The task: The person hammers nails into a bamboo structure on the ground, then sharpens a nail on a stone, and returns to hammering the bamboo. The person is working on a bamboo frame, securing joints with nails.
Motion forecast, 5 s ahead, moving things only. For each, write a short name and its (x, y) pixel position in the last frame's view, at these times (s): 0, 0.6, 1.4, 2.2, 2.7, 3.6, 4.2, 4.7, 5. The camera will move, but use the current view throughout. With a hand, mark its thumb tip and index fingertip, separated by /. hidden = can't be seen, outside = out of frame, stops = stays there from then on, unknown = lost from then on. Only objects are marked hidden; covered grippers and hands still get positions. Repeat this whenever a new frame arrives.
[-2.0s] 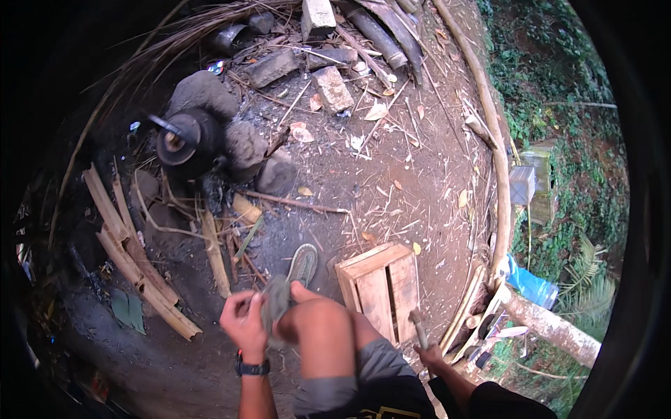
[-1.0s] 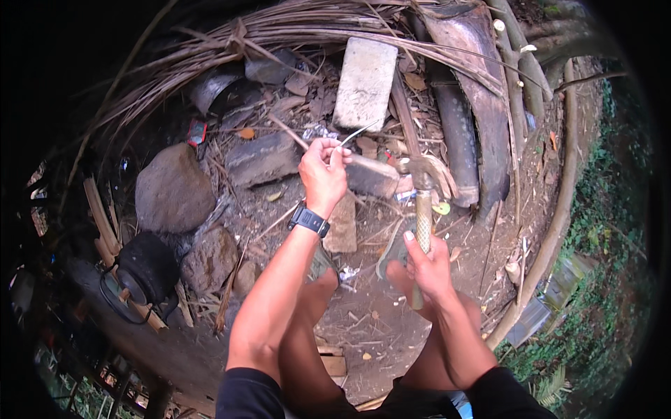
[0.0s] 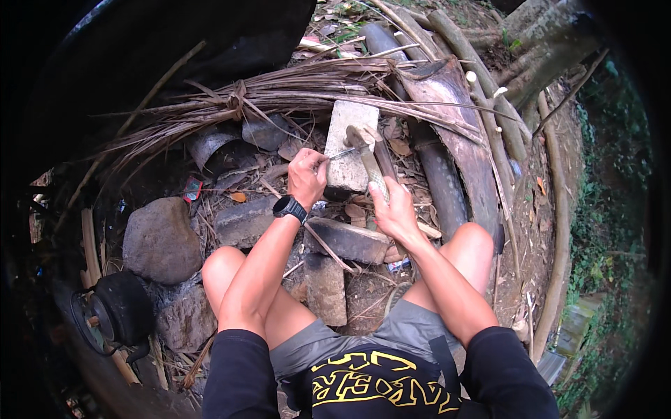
claw hammer: (372, 168) (369, 168) (369, 170) (376, 164) (374, 166) (373, 161) (391, 154) (377, 167) (370, 176)
right hand: (372, 185)/(379, 189) (366, 190)/(375, 187) (367, 184)/(377, 188) (373, 180)/(381, 182) (371, 184)/(380, 185) (369, 182)/(378, 182) (390, 168)/(395, 178) (375, 185)/(382, 186) (371, 191)/(382, 192)

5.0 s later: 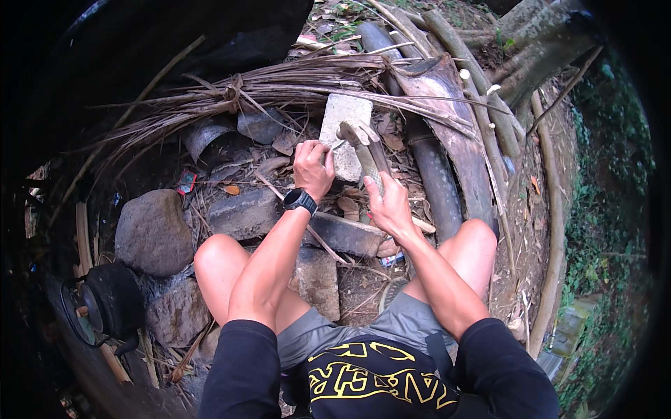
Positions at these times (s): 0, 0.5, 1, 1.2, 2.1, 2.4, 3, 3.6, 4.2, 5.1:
claw hammer: (367, 163) (372, 160) (374, 154) (372, 154) (361, 161) (378, 147) (368, 150) (363, 153) (363, 155) (374, 157)
right hand: (368, 178)/(379, 181) (367, 177)/(375, 176) (372, 169)/(382, 173) (368, 168)/(377, 172) (361, 176)/(372, 179) (376, 161)/(384, 170) (367, 163)/(375, 172) (361, 170)/(371, 175) (364, 169)/(375, 175) (371, 175)/(381, 179)

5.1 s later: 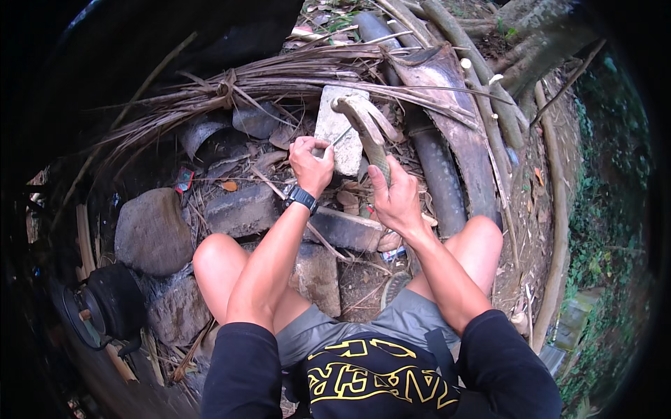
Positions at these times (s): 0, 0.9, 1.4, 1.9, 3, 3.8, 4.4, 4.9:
claw hammer: (373, 149) (378, 145) (377, 153) (370, 149) (383, 151) (377, 155) (383, 146) (418, 135)
long metal nail: (341, 137) (341, 136) (344, 139) (340, 142) (344, 139) (345, 144) (345, 140) (322, 130)
left hand: (330, 146)/(326, 146) (329, 151)/(326, 149) (332, 150)/(328, 150) (331, 149)/(326, 149) (327, 151)/(325, 148) (329, 154)/(325, 153) (327, 153)/(323, 151) (300, 136)/(302, 142)
right hand: (370, 168)/(380, 172) (381, 162)/(388, 169) (374, 171)/(384, 175) (371, 163)/(383, 170) (383, 168)/(390, 177) (376, 176)/(385, 178) (384, 164)/(388, 177) (417, 148)/(408, 166)

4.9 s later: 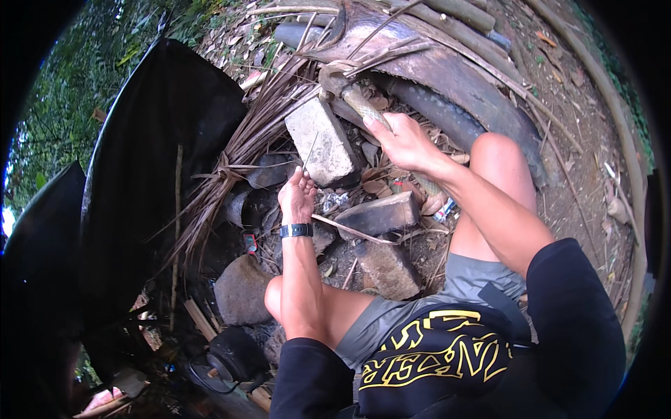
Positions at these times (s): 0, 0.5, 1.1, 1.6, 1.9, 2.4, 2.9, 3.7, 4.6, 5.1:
claw hammer: (363, 107) (355, 118) (349, 145) (348, 123) (336, 154) (333, 157) (337, 155) (360, 123) (361, 127) (359, 129)
long metal nail: (310, 150) (312, 152) (320, 153) (326, 149) (324, 160) (325, 160) (326, 157) (315, 156) (310, 163) (296, 144)
left hand: (297, 167)/(302, 170) (299, 168)/(303, 170) (316, 167)/(312, 167) (319, 167)/(315, 167) (321, 168)/(317, 170) (323, 167)/(319, 168) (322, 164)/(321, 165) (314, 173)/(314, 174) (307, 168)/(296, 151) (297, 162)/(293, 157)
right hand: (365, 120)/(379, 136) (358, 132)/(371, 145) (353, 154)/(370, 159) (352, 137)/(369, 143) (341, 165)/(360, 166) (338, 175)/(356, 168) (345, 165)/(365, 165) (364, 135)/(377, 149) (366, 139)/(381, 155) (365, 143)/(377, 155)

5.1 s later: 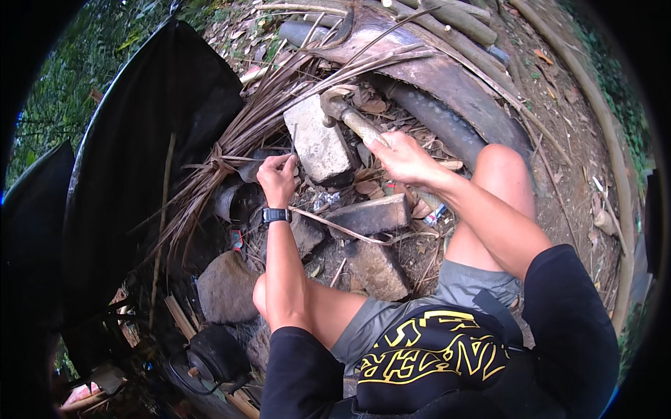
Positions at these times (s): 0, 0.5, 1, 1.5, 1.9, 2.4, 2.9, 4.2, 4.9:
claw hammer: (361, 127) (359, 126) (360, 125) (344, 134) (343, 137) (338, 129) (364, 101) (321, 131) (329, 120)
long metal nail: (294, 139) (294, 137) (300, 134) (321, 136) (319, 142) (320, 140) (318, 137) (314, 142) (318, 135)
left hand: (293, 157)/(289, 152) (304, 153)/(306, 147) (311, 152)/(310, 147) (312, 154)/(311, 152) (315, 150)/(313, 148) (312, 152)/(310, 151) (311, 152)/(308, 150) (309, 152)/(304, 150) (312, 148)/(308, 146)
right hand: (367, 140)/(376, 154) (364, 141)/(375, 156) (365, 139)/(380, 156) (351, 148)/(370, 150) (349, 151)/(368, 150) (340, 144)/(359, 143) (361, 109)/(377, 129) (323, 146)/(342, 144) (331, 139)/(349, 136)

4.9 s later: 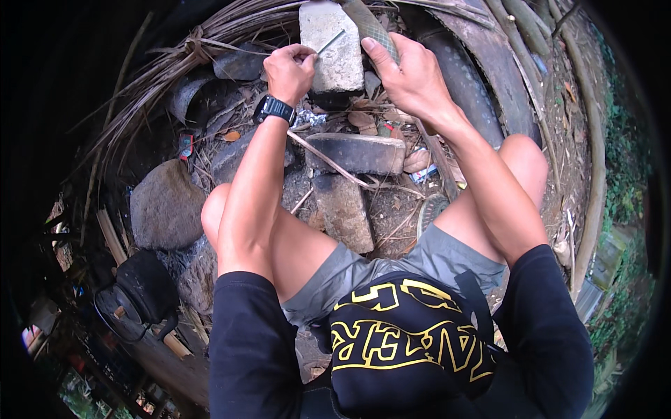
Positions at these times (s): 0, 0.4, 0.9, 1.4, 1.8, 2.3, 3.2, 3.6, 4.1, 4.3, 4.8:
claw hammer: (369, 25) (373, 27) (361, 29) (429, 20) (446, 26) (372, 38) (358, 34) (360, 37) (367, 39) (414, 45) (437, 143)
long metal nail: (329, 43) (327, 42) (326, 42) (316, 41) (310, 43) (318, 40) (320, 36) (323, 37) (323, 38) (328, 33) (282, 129)
left hand: (315, 55)/(311, 51) (311, 55)/(309, 51) (308, 55)/(309, 53) (304, 56)/(300, 55) (296, 53)/(294, 53) (303, 54)/(303, 50) (307, 49)/(307, 45) (311, 48)/(311, 45) (311, 47)/(310, 44) (313, 44)/(308, 43) (285, 154)/(288, 144)
right hand: (365, 44)/(380, 53) (367, 44)/(383, 50) (356, 56)/(374, 62) (423, 32)/(416, 53) (441, 39)/(431, 60) (375, 56)/(387, 67) (358, 48)/(374, 60) (359, 58)/(377, 62) (365, 49)/(378, 69) (405, 47)/(406, 74) (432, 139)/(441, 163)

